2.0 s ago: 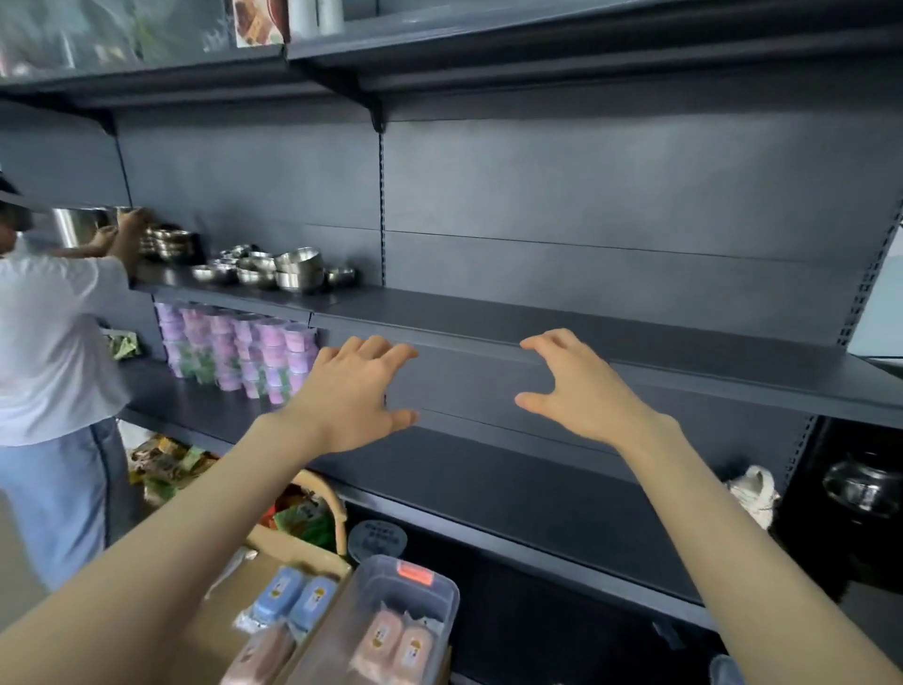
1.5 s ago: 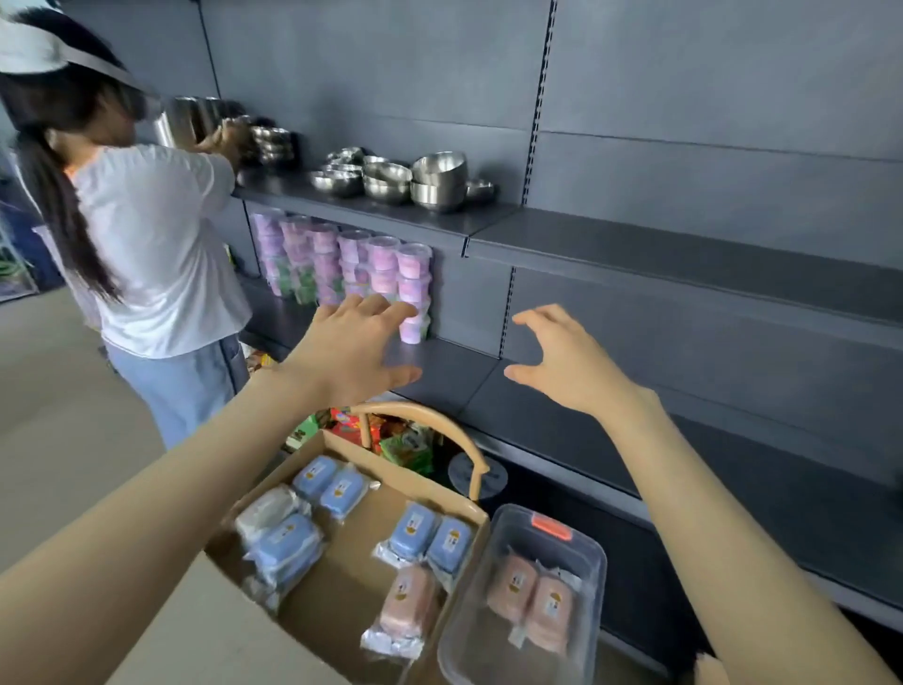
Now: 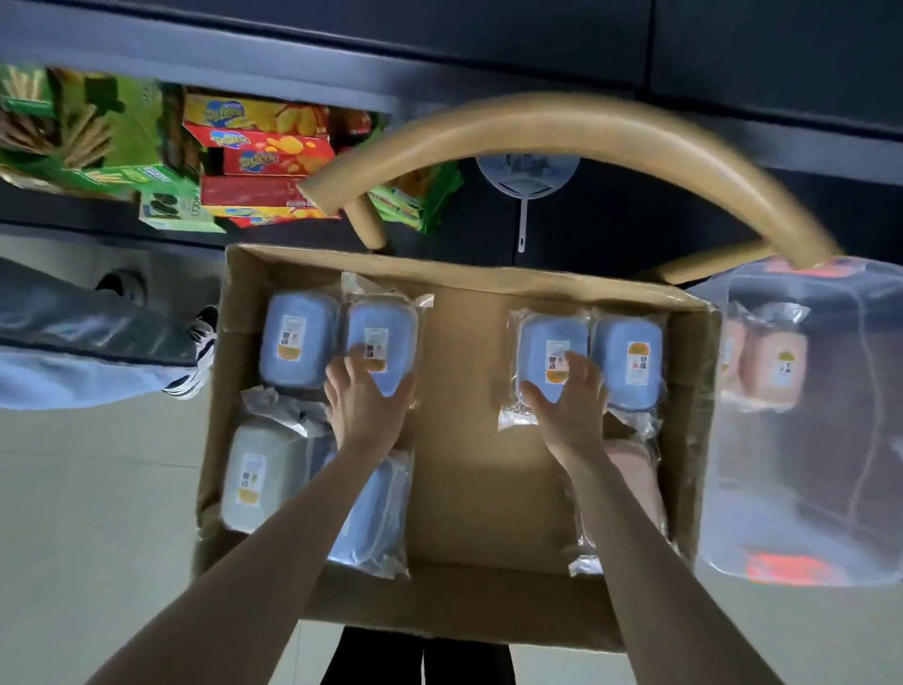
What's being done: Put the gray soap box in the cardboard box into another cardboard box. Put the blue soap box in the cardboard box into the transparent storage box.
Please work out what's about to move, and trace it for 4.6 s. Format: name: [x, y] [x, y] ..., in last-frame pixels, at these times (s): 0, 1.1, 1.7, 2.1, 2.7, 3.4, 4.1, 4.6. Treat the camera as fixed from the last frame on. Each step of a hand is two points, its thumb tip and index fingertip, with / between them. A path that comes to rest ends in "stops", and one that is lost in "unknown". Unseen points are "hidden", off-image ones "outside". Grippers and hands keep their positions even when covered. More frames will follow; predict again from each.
blue soap box in plastic wrap: [381, 345] [421, 374] hidden hidden hidden hidden outside outside
blue soap box in plastic wrap: [550, 357] [527, 388] hidden hidden hidden hidden outside outside
left hand: [412, 373]/[358, 341] [451, 380]/[404, 378] unknown
right hand: [521, 380]/[564, 350] [526, 381]/[548, 369] unknown

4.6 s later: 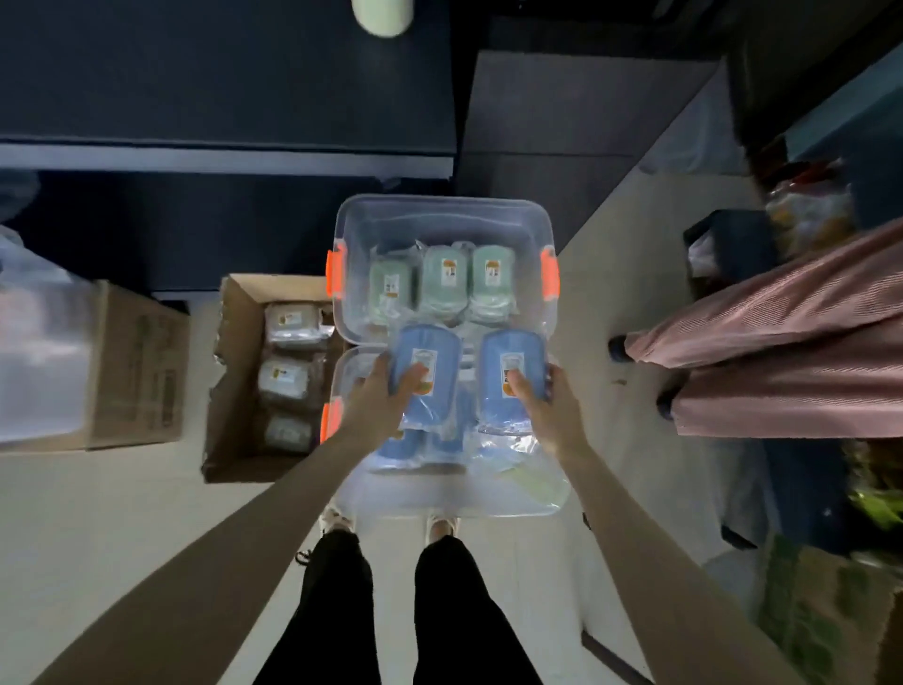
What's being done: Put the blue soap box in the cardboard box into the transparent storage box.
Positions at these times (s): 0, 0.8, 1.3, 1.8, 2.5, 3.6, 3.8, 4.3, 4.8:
blue soap box in plastic wrap: [425, 374] [452, 415] [468, 420] [459, 421] [459, 421] hidden hidden hidden hidden
blue soap box in plastic wrap: [511, 377] [505, 405] [514, 407] [517, 410] [517, 410] hidden hidden hidden hidden
left hand: [416, 363]/[405, 370] [445, 410]/[428, 414] [465, 414]/[441, 412] [453, 418]/[435, 397] outside unknown
right hand: [509, 374]/[525, 371] [509, 401]/[533, 387] [520, 405]/[522, 384] [519, 420]/[516, 387] [209, 157]/outside unknown

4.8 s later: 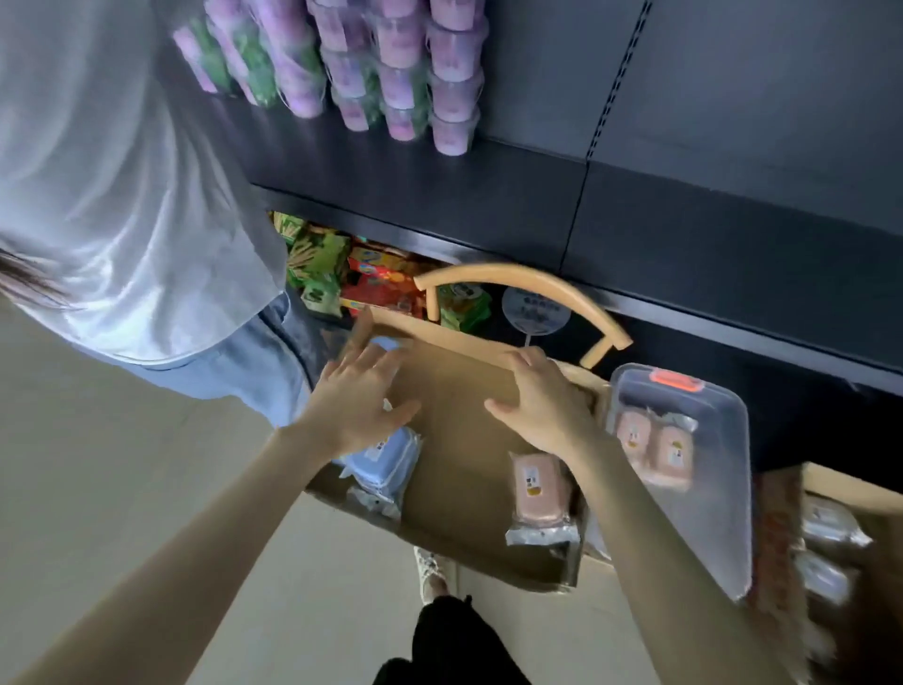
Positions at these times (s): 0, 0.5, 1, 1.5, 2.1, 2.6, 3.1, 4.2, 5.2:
blue soap box in plastic wrap: hidden hidden hidden [395, 459] [415, 476] [408, 440] [466, 362] hidden outside
blue soap box in plastic wrap: [378, 452] [378, 452] [402, 464] [428, 464] [453, 483] [468, 462] [582, 425] hidden outside
left hand: [418, 398]/[407, 345] [366, 444]/[355, 433] [382, 447]/[383, 451] [408, 451]/[378, 449] [427, 463]/[411, 475] [408, 421]/[406, 427] [462, 318]/[466, 325] unknown
right hand: [483, 392]/[500, 348] [416, 446]/[437, 438] [399, 446]/[406, 465] [425, 450]/[431, 460] [457, 468]/[457, 479] [467, 437]/[478, 451] [599, 405]/[617, 418] unknown

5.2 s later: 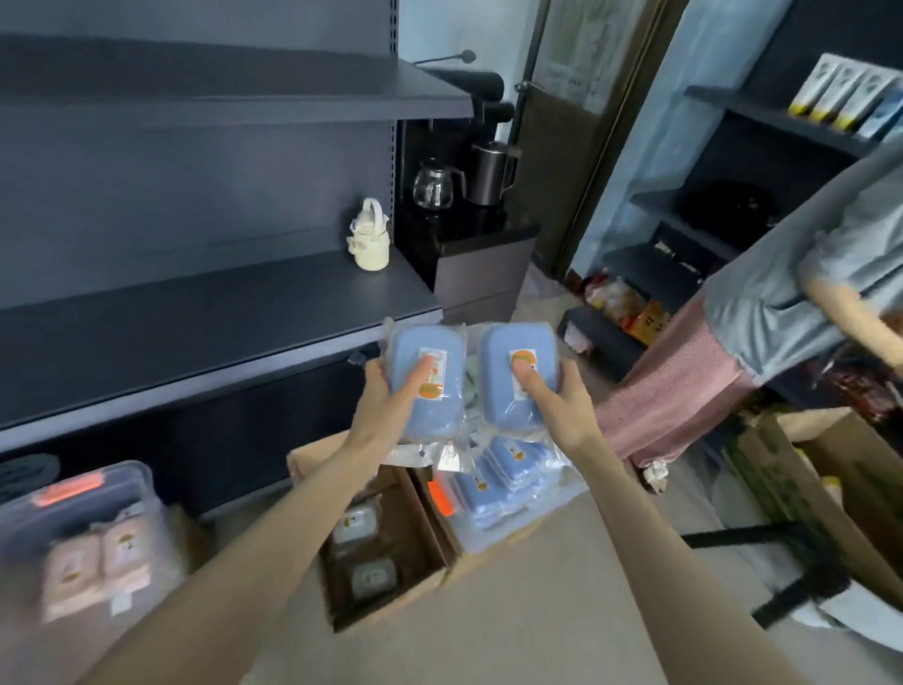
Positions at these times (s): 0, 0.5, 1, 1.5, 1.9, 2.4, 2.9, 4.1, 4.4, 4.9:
blue soap box in plastic wrap: [426, 381] [474, 395] [482, 451] [476, 472] [476, 472] [477, 473] [477, 473] hidden hidden hidden
blue soap box in plastic wrap: [518, 376] [525, 390] [521, 438] [507, 445] [506, 445] [509, 442] [509, 442] hidden hidden hidden
left hand: [427, 354]/[402, 356] [474, 375]/[455, 387] [480, 436]/[464, 456] [473, 460]/[455, 474] [472, 458]/[455, 471] [481, 447]/[465, 444] [466, 333]/[440, 314] unknown
right hand: [515, 361]/[532, 356] [519, 373]/[533, 377] [516, 422]/[528, 431] [502, 428]/[508, 424] [502, 427]/[507, 416] [520, 424]/[512, 409] [498, 314]/[483, 292] outside unknown

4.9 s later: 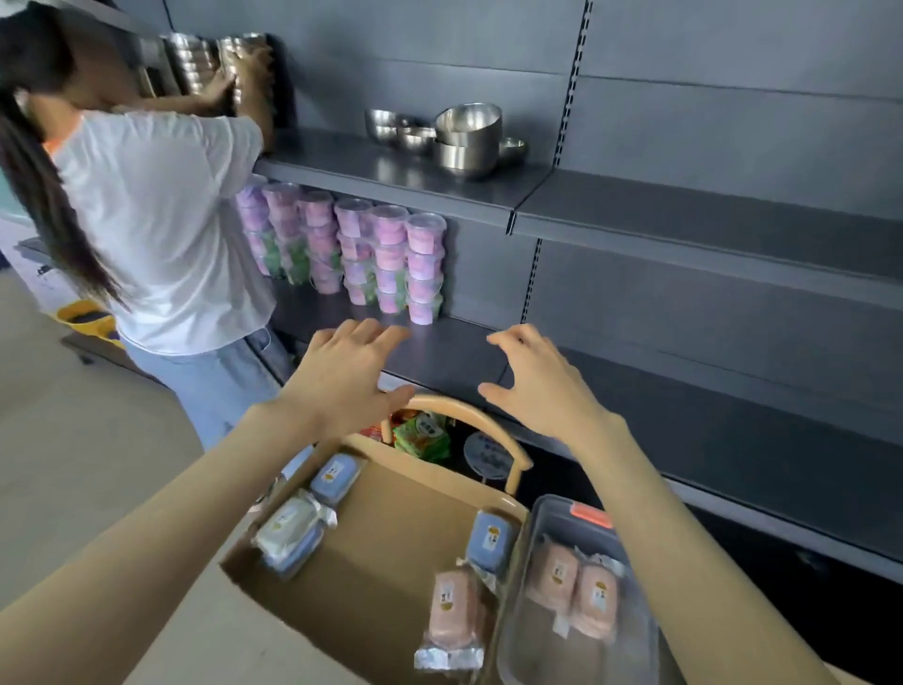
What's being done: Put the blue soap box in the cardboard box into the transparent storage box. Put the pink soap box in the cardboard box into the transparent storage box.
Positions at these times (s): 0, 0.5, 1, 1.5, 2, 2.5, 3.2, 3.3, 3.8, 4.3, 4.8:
blue soap box in plastic wrap: [334, 476] [334, 476] [334, 476] [334, 476] [334, 474] [347, 493] [375, 476] [381, 468] [433, 414] [588, 491] outside
blue soap box in plastic wrap: [490, 541] [490, 541] [490, 541] [489, 539] [422, 535] [403, 537] [424, 508] [429, 499] [493, 456] [712, 591] outside
left hand: [416, 380]/[408, 317] [388, 428]/[392, 397] [386, 474]/[380, 461] [392, 512]/[385, 502] [348, 485]/[324, 471] [356, 486]/[327, 495] [378, 466]/[368, 467] [384, 456]/[373, 458] [428, 401]/[428, 398] [589, 483]/[582, 459] outside
right hand: [480, 377]/[490, 329] [436, 437]/[453, 412] [434, 490]/[455, 483] [457, 527]/[491, 528] [409, 517]/[439, 526] [392, 514]/[415, 533] [417, 486]/[429, 495] [422, 477]/[435, 485] [485, 431]/[507, 447] [710, 572]/[753, 580] outside

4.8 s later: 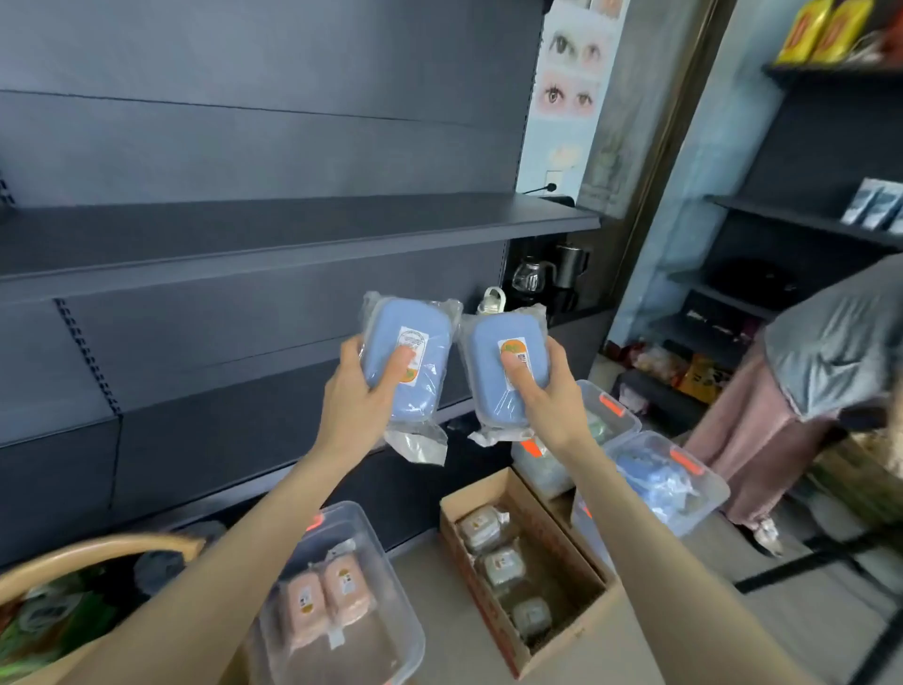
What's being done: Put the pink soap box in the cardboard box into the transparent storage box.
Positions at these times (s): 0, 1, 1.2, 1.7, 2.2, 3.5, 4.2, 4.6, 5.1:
blue soap box in plastic wrap: [408, 357] [646, 363] [637, 375] [638, 412] [625, 465] [625, 476] [625, 476] hidden hidden
blue soap box in plastic wrap: [506, 367] [699, 362] [681, 374] [670, 411] [663, 445] [666, 445] [666, 445] hidden hidden
left hand: [406, 345]/[383, 339] [643, 352]/[623, 352] [632, 364]/[615, 366] [632, 402]/[616, 415] [627, 461]/[610, 475] [634, 456]/[612, 459] [674, 307]/[646, 287] [708, 319]/[678, 279] [612, 298]/[574, 237]
right hand: [506, 349]/[523, 334] [702, 348]/[699, 347] [681, 361]/[679, 363] [666, 408]/[667, 402] [661, 442]/[661, 440] [668, 435]/[651, 426] [680, 297]/[657, 279] [717, 284]/[689, 250] [620, 270]/[591, 221]

